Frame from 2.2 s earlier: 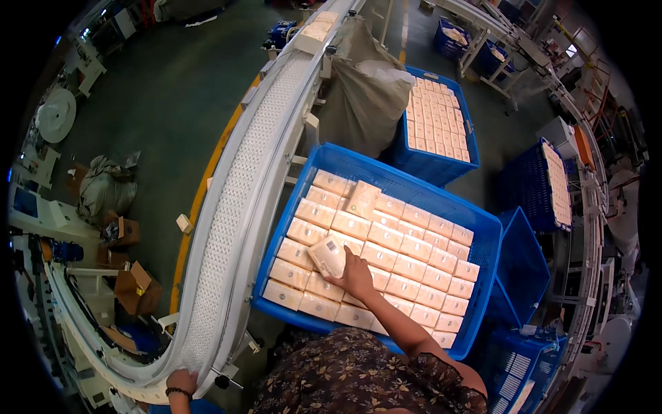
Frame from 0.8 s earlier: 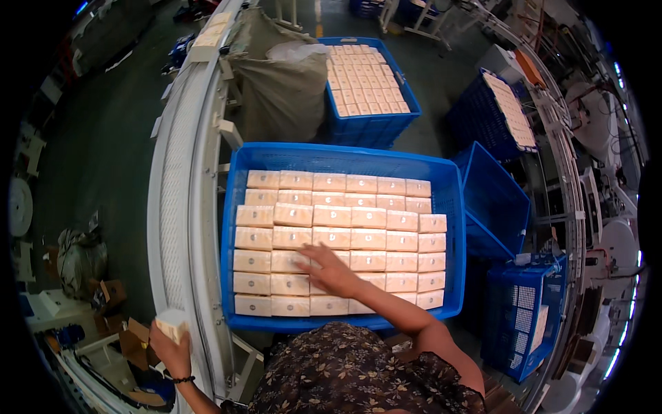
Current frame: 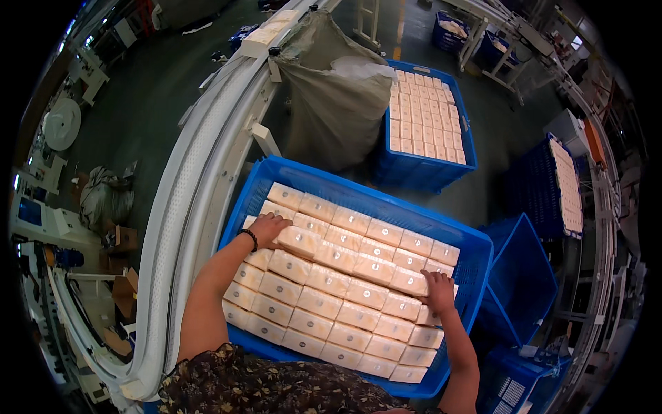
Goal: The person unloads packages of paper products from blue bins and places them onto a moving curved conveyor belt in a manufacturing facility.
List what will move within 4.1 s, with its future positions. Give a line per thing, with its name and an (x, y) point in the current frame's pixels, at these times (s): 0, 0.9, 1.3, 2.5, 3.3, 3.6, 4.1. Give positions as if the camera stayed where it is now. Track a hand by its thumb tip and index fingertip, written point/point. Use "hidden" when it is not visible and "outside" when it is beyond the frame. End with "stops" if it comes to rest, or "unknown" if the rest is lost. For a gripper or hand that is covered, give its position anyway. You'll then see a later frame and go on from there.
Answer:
row of cream tissue packs: (352, 262) (147, 314) (154, 325) hidden hidden hidden hidden
row of cream tissue packs: (346, 288) (346, 288) (346, 288) (343, 274) (171, 294) (167, 331) (135, 392)
cream tissue pack: hidden hidden hidden hidden hidden (255, 274) (299, 237)
cream tissue pack: hidden hidden hidden hidden hidden (308, 303) (377, 273)
left hand: (279, 247)/(291, 222) (146, 365)/(122, 355) (163, 386)/(142, 370) (280, 270)/(284, 246) (163, 359)/(139, 346) (145, 361)/(124, 350) (318, 261)/(309, 225)
right hand: (420, 299)/(424, 272) (248, 230)/(189, 207) (173, 264)/(147, 256) (415, 314)/(423, 294) (168, 272)/(139, 268) (174, 336)/(143, 313) (384, 290)/(395, 267)

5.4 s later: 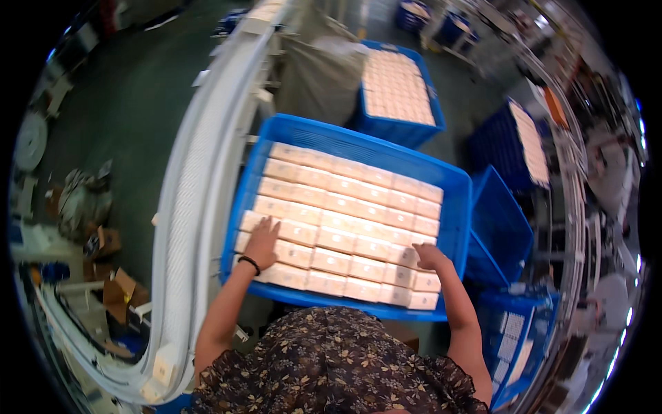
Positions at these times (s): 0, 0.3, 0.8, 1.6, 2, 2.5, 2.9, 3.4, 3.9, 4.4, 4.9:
row of cream tissue packs: (337, 242) (346, 247) (342, 246) (188, 266) (181, 303) (156, 375) hidden hidden hidden hidden hidden
row of cream tissue packs: (333, 262) (333, 262) (333, 262) (333, 262) (333, 262) (340, 267) (338, 266) (327, 245) (172, 288) (170, 316) (170, 316)
left hand: (270, 251)/(274, 224) (269, 239)/(282, 216) (282, 245)/(291, 224) (179, 351)/(151, 342) (170, 387)/(141, 369) (259, 262)/(270, 238) (266, 267)/(277, 242) (258, 255)/(266, 235) (179, 366)/(152, 360) (161, 365)/(136, 350) (258, 282)/(279, 260)
right hand: (417, 259)/(408, 239) (418, 276)/(416, 250) (407, 266)/(411, 246) (259, 161)/(211, 148) (209, 222)/(171, 201) (418, 292)/(412, 263) (407, 289)/(408, 264) (449, 265)/(454, 242) (255, 168)/(210, 159) (237, 220)/(201, 197) (410, 310)/(407, 282)

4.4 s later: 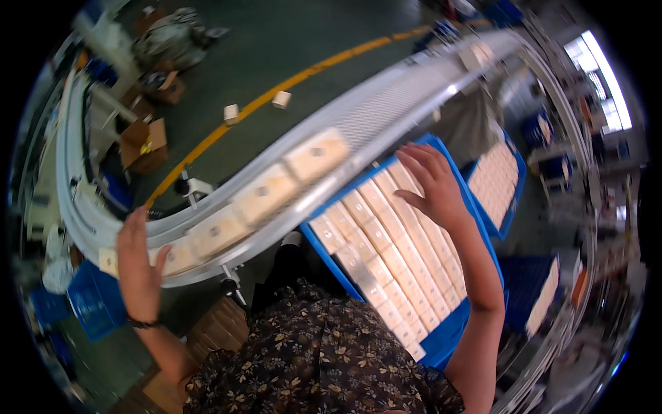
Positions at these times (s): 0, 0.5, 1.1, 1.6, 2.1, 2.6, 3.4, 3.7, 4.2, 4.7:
row of cream tissue packs: (378, 300) (364, 294) (361, 291) (383, 292) (362, 236) (253, 210) (207, 217) (165, 231) (193, 212) (188, 212)
left hand: (175, 258)/(159, 224) (313, 244)/(341, 241) (306, 248)/(339, 241) (328, 249)/(355, 246) (205, 267)/(205, 240) (162, 278)/(161, 244) (176, 250)/(164, 229) (145, 251)/(134, 238) (158, 250)/(151, 230) (153, 251)/(142, 228)
right hand: (396, 202)/(394, 161) (393, 351)/(409, 329) (387, 343)/(403, 326) (418, 350)/(433, 334) (497, 234)/(505, 204) (349, 162)/(323, 128) (366, 287)/(367, 275) (347, 284)/(347, 272) (341, 287)/(340, 276) (342, 281)/(341, 271)

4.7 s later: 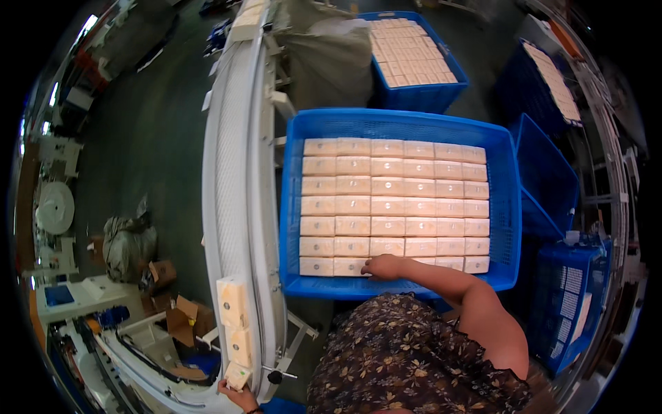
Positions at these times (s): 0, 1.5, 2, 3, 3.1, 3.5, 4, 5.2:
row of cream tissue packs: (402, 149) (395, 160) (399, 152) (236, 297) (238, 299) (239, 309) (241, 348) hidden
row of cream tissue packs: (402, 168) (402, 168) (402, 168) hidden hidden hidden (398, 165) (355, 156)
left hand: (243, 385)/(223, 380) (324, 172)/(329, 150) (324, 165)/(332, 144) (259, 388)/(234, 376) (257, 383)/(235, 370) (254, 373)/(227, 357) (330, 198)/(324, 177) (293, 206)/(278, 176)
right hand: (370, 281)/(364, 273) (457, 174)/(451, 152) (470, 170)/(466, 149) (250, 190)/(210, 201) (240, 194)/(207, 203) (247, 208)/(204, 214) (463, 179)/(459, 161) (504, 132)/(505, 102)

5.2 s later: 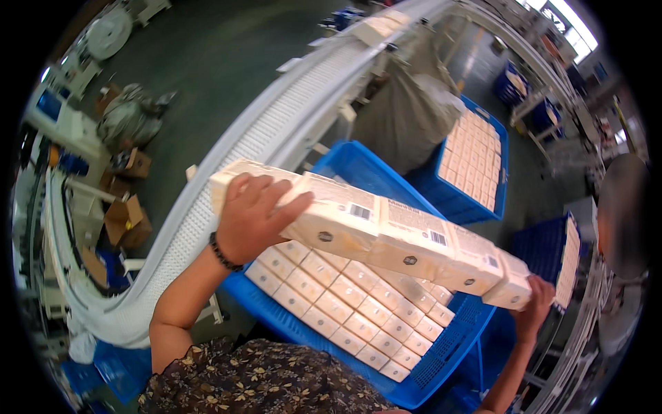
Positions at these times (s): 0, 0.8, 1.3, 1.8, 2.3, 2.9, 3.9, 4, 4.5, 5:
row of cream tissue packs: (381, 234) (164, 265) (147, 297) hidden hidden hidden hidden hidden hidden hidden
row of cream tissue packs: (370, 283) (370, 283) (370, 283) (380, 270) (378, 271) (321, 275) (140, 313) (140, 313) hidden hidden
row of cream tissue packs: (358, 299) (358, 299) (358, 299) (358, 299) (358, 299) (358, 299) (358, 299) (358, 299) (367, 282) (365, 283)
left hand: (293, 229)/(303, 196) (151, 338)/(135, 308) (272, 283)/(278, 259) (312, 231)/(337, 216) (321, 241)/(339, 225) (220, 274)/(211, 252) (198, 313)/(193, 287) (267, 297)/(272, 272) (296, 245)/(321, 227) (306, 253)/(324, 238)
right hand: (505, 297)/(526, 278) (245, 174)/(212, 159) (343, 227)/(340, 195) (422, 317)/(431, 294) (420, 319)/(427, 299) (516, 298)/(538, 279) (302, 220)/(287, 183) (390, 249)/(393, 222) (409, 331)/(422, 307) (411, 327)/(423, 310)

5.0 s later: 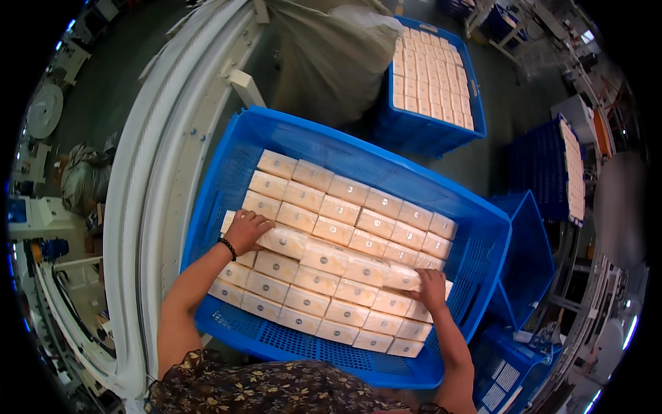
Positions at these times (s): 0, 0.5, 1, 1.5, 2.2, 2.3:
row of cream tissue packs: (337, 260) (174, 324) (131, 331) (128, 326) hidden hidden
left hand: (261, 248)/(272, 224) (134, 327)/(104, 312) (146, 384)/(125, 372) (135, 366)/(116, 347) (254, 269)/(268, 242) (256, 269)/(268, 242)
right hand: (411, 293)/(418, 270) (486, 303)/(542, 264) (146, 238)/(117, 234) (285, 206)/(274, 165) (399, 317)/(404, 289) (399, 316)/(405, 289)

